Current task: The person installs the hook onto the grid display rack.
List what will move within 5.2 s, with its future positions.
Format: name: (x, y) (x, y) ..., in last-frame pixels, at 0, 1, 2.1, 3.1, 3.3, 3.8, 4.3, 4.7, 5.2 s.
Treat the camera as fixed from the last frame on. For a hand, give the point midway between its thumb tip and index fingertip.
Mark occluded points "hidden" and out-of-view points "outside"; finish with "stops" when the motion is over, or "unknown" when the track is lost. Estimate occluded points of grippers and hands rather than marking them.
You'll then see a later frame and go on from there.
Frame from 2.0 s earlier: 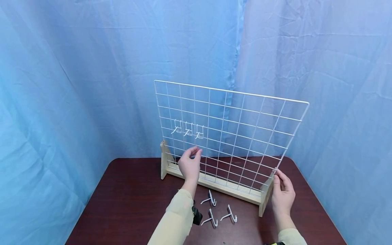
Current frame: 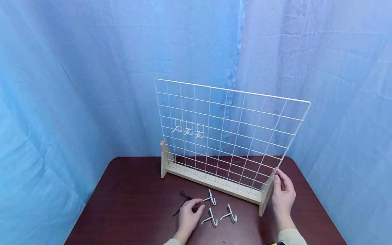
white metal hook: (211, 218) (211, 218) (212, 218) (210, 214) (210, 213) (210, 206) (209, 190) (207, 175) (206, 164)
left hand: (206, 201) (210, 216) (208, 217) (209, 210) (209, 209) (210, 202) (208, 185) (204, 174) (204, 165)

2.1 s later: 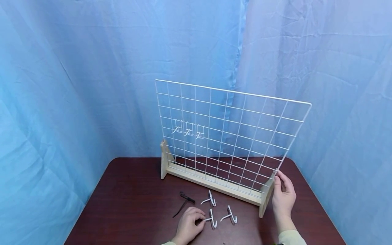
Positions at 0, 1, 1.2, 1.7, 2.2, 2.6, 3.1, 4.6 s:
white metal hook: (212, 219) (210, 215) (210, 215) (210, 207) (209, 191) (207, 176) (207, 165) (213, 134)
left hand: (208, 218) (209, 211) (209, 210) (210, 204) (208, 186) (204, 175) (204, 166) (214, 136)

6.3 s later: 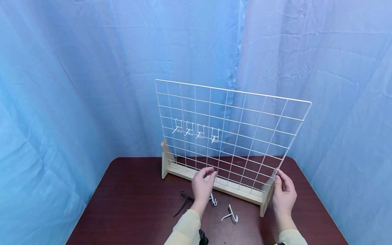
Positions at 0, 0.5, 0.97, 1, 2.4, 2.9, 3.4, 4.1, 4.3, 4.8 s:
left hand: (217, 169) (221, 184) (226, 197) (226, 198) (232, 212) (232, 215) (230, 215) (229, 212) (229, 212) (231, 208)

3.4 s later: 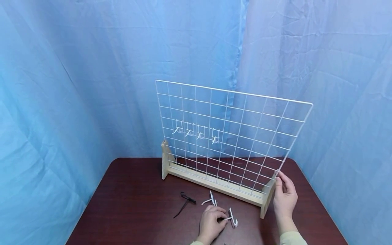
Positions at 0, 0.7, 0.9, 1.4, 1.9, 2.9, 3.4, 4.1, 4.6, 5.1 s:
white metal hook: (232, 218) (230, 216) (230, 216) (231, 214) (235, 202) (229, 172) (228, 158) (227, 143) (227, 138) (229, 139)
left hand: (230, 217) (229, 214) (229, 213) (231, 209) (234, 199) (228, 171) (226, 157) (227, 144) (227, 138) (230, 141)

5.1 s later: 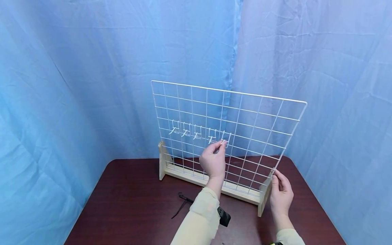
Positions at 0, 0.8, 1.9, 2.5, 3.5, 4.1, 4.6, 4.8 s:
white metal hook: (210, 201) (210, 201) (210, 201) (209, 199) (212, 201) (218, 204) stops
left hand: (227, 140) (223, 154) (211, 184) (212, 195) (217, 200) (222, 204) (220, 204) (218, 203)

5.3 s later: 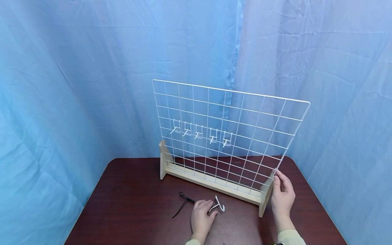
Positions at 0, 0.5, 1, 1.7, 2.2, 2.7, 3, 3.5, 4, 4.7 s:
white metal hook: (218, 205) (218, 205) (218, 206) (216, 204) (216, 207) (215, 208) (216, 208) (216, 206) (219, 197) (229, 181)
left hand: (218, 204) (217, 206) (214, 205) (214, 203) (217, 200) (218, 200) (217, 200) (217, 199) (219, 192) (229, 178)

